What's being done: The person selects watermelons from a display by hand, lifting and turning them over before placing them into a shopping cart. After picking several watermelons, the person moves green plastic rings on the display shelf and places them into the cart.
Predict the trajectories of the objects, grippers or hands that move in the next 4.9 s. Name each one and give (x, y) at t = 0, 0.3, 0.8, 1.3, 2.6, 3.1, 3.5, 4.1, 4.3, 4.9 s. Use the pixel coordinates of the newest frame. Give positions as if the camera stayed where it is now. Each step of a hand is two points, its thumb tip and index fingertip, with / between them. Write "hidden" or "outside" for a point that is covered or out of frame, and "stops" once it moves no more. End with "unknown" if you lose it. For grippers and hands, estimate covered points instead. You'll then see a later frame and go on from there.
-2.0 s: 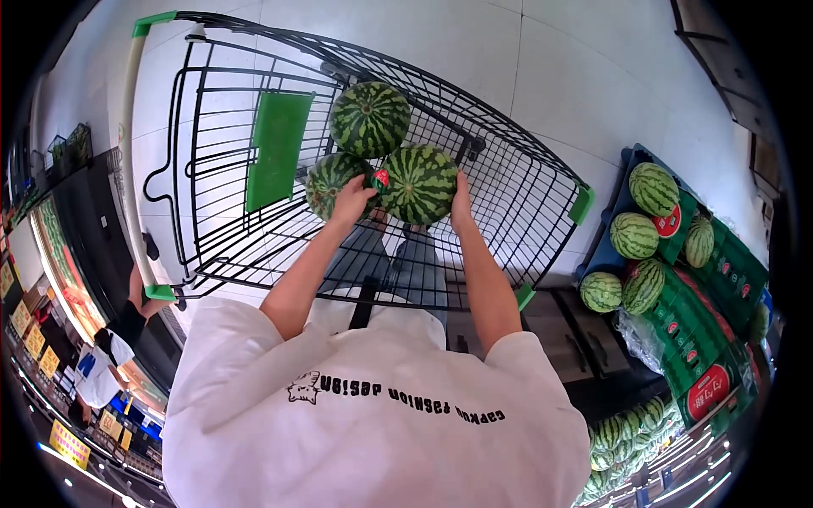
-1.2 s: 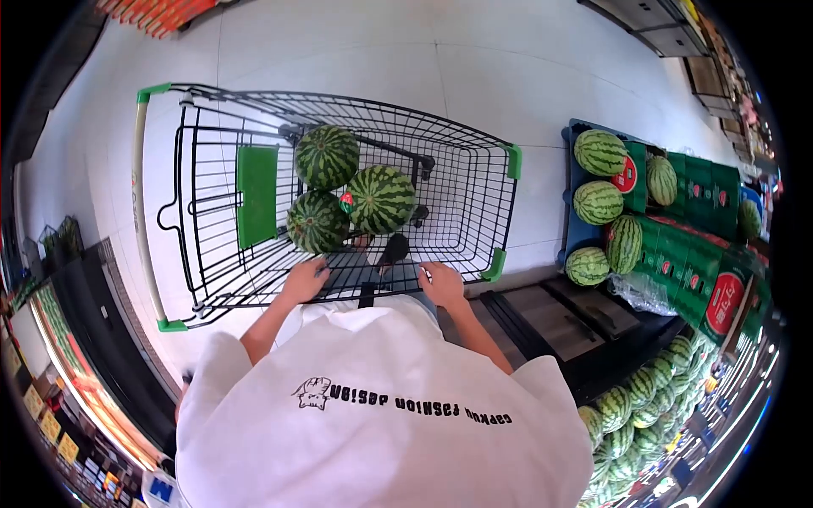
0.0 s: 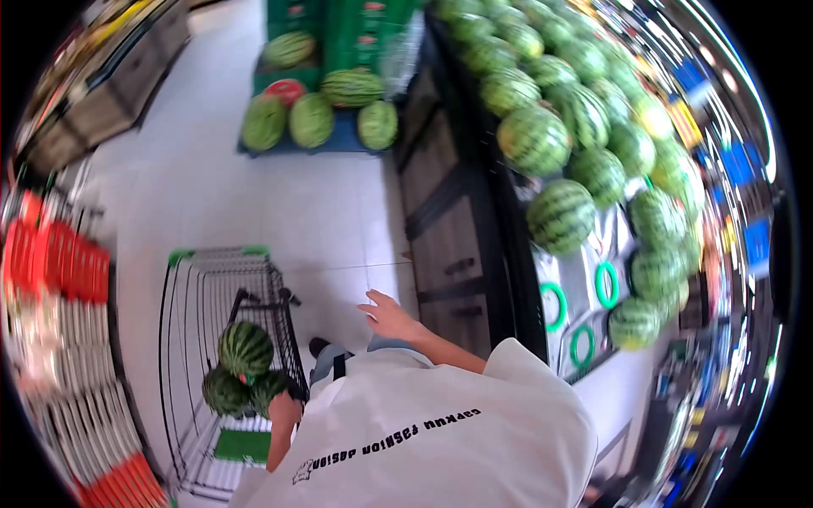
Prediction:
left hand: (295, 399)/(288, 398) (296, 379)/(288, 382) (419, 321)/(417, 325) (498, 303)/(496, 305) (668, 206)/(657, 193) (654, 193)/(643, 199) (650, 194)/(636, 197) (652, 198)/(637, 196) (638, 177)/(631, 188) (658, 199)/(656, 199)
right hand: (369, 317)/(360, 305) (452, 303)/(449, 291) (553, 308)/(554, 301) (556, 326)/(556, 322) (662, 264)/(660, 256) (681, 236)/(680, 234) (674, 228)/(672, 226) (672, 234)/(671, 230) (671, 235)/(673, 232) (660, 269)/(659, 250)

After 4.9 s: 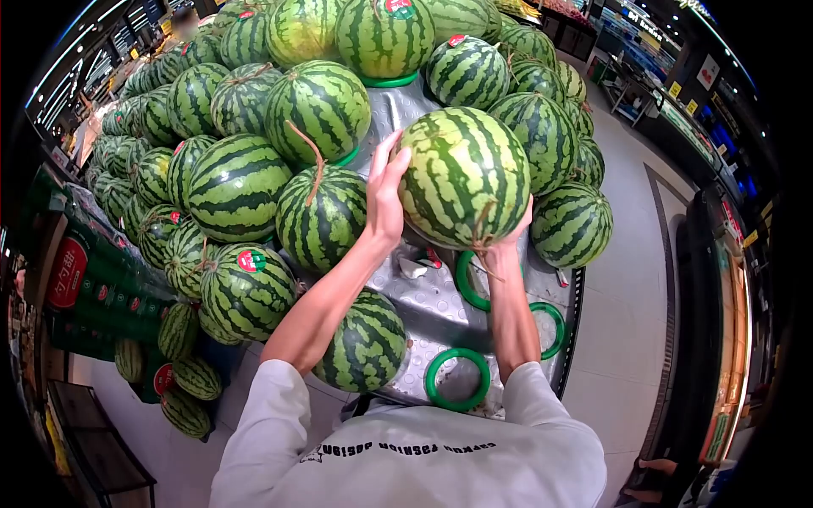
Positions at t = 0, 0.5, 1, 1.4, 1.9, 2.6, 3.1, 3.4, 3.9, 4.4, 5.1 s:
mottled watermelon with dried stem: (462, 178) (434, 312) outside outside outside outside outside outside outside outside outside
left hand: (398, 149)/(403, 132) (378, 446)/(300, 348) outside unknown
right hand: (530, 186)/(499, 163) (476, 268)/(438, 256) (338, 430)/(306, 423) outside outside outside outside outside outside outside outside

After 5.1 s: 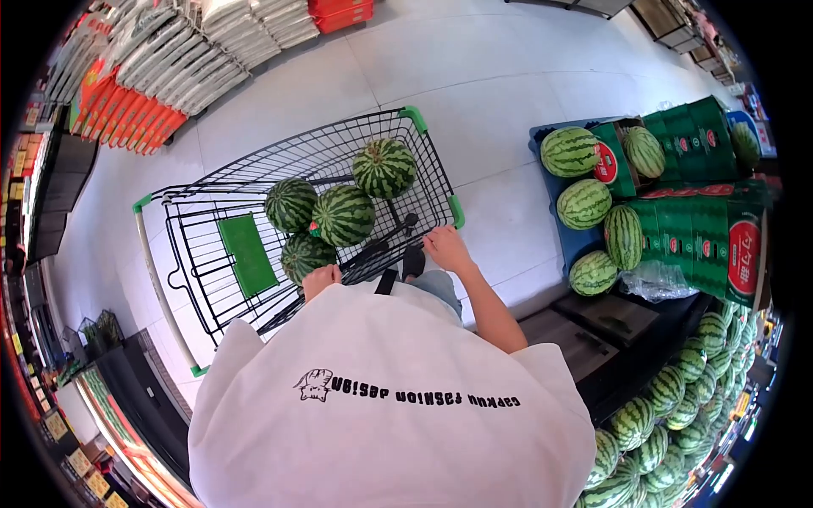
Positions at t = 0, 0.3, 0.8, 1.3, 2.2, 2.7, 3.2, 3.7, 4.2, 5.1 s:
left hand: (336, 266)/(332, 275) (337, 271)/(333, 277) (353, 282)/(356, 273) (369, 247)/(372, 238) (394, 338)/(409, 328) (465, 402)/(466, 399) (547, 485)/(556, 474) (549, 484)/(552, 472) (554, 472)/(546, 475) (552, 479)/(547, 469)
right hand: (425, 241)/(430, 244) (426, 250)/(427, 244) (424, 336)/(429, 328) (411, 375)/(416, 370) (419, 494)/(430, 505) (422, 492)/(433, 504) (464, 503)/outside outside outside outside

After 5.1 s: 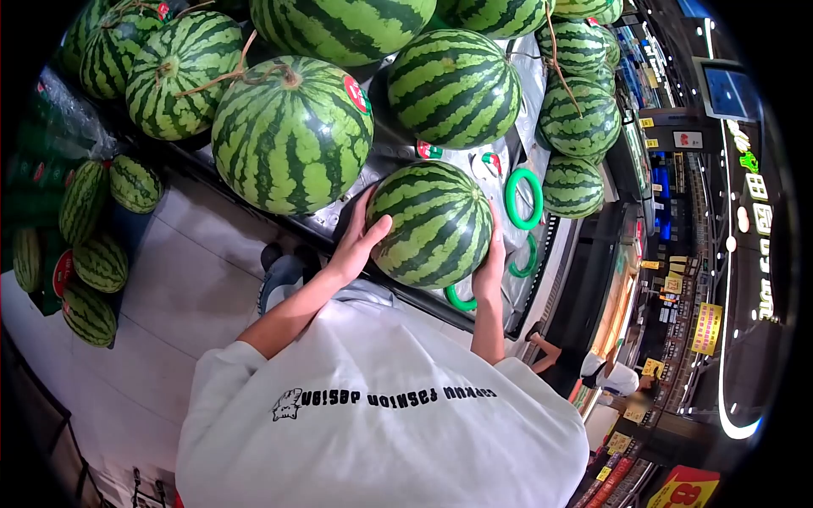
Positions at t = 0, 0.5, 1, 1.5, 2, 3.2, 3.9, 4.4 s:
large dark-striped watermelon: (429, 224) (422, 225) (395, 219) (405, 224) (407, 224) (423, 224) (441, 264) (412, 276)
left hand: (385, 215)/(375, 187) (387, 216)/(380, 187) (454, 230)/(450, 168) (471, 243)/(451, 174) (473, 241)/(448, 162) (389, 185)/(384, 170) (455, 237)/(447, 195) (395, 317)/(387, 256)
right hand: (498, 229)/(488, 202) (474, 250)/(454, 235) (463, 252)/(443, 236) (466, 245)/(446, 229) (470, 245)/(453, 225) (470, 238)/(449, 220) (481, 243)/(468, 237) (444, 252)/(421, 249)

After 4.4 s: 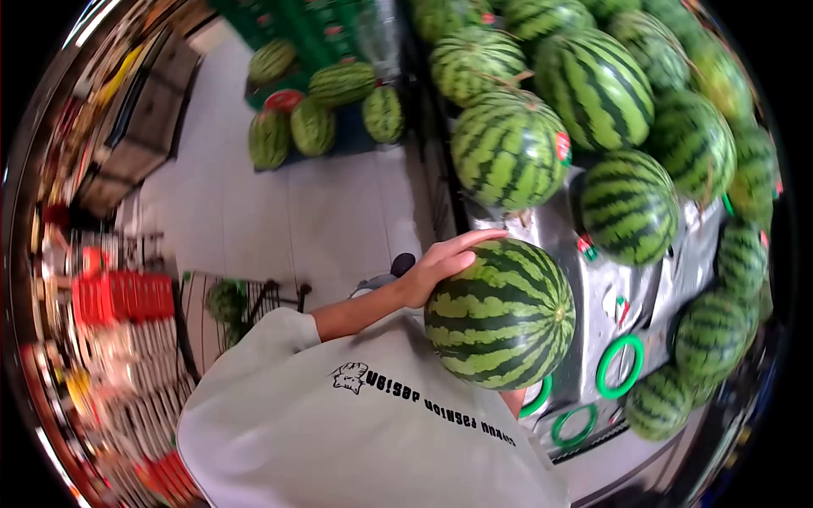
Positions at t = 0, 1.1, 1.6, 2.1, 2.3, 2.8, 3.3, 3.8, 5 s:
large dark-striped watermelon: (499, 312) (230, 416) (183, 407) (176, 392) (184, 396) (198, 403) (202, 404) (201, 403) (203, 390)
left hand: (475, 254)/(506, 234) (207, 412)/(213, 385) (186, 414)/(185, 399) (192, 406)/(197, 395) (203, 408)/(209, 397) (224, 409)/(226, 400) (233, 405)/(234, 396) (225, 407)/(227, 396) (244, 364)/(235, 350)
right hand: (534, 336)/(522, 316) (269, 346)/(257, 346) (192, 347)/(197, 355) (191, 355)/(202, 366) (193, 365)/(205, 367) (202, 378)/(207, 373) (201, 384)/(205, 375) (203, 380)/(206, 370) (342, 359)/(347, 354)

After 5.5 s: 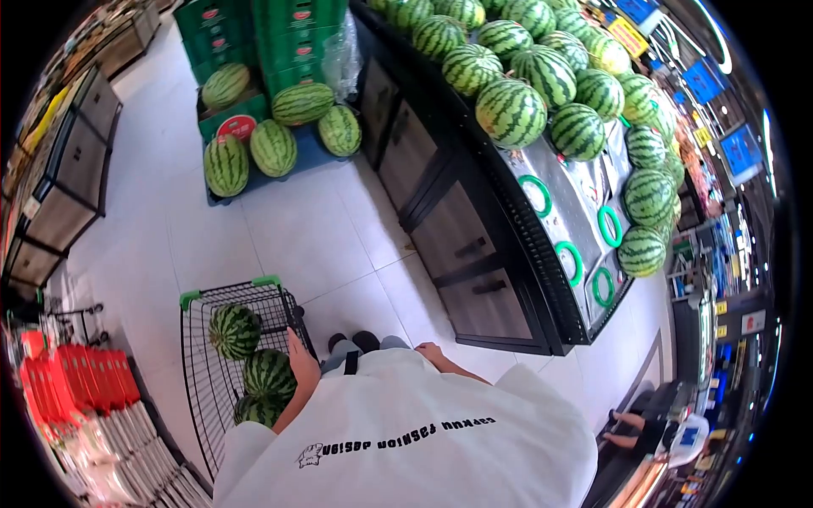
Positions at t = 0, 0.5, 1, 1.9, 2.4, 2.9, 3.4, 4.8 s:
striped watermelon with long stem and yellow patch: (578, 131) (578, 131) (578, 131) (578, 131) (578, 131) (585, 137) (591, 163) (575, 156)
left hand: (303, 350)/(288, 327) (301, 337)/(287, 313) (307, 315)/(289, 289) (501, 139)/(506, 137) (567, 113)/(552, 114) (574, 114)/(559, 118) (593, 123)/(589, 113) (585, 129)/(573, 108)
right hand: (412, 350)/(412, 350) (422, 346)/(422, 347) (449, 301)/(445, 300) (574, 187)/(570, 183) (604, 164)/(598, 165) (607, 160)/(597, 149) (583, 191)/(574, 179) (579, 168)/(565, 160)

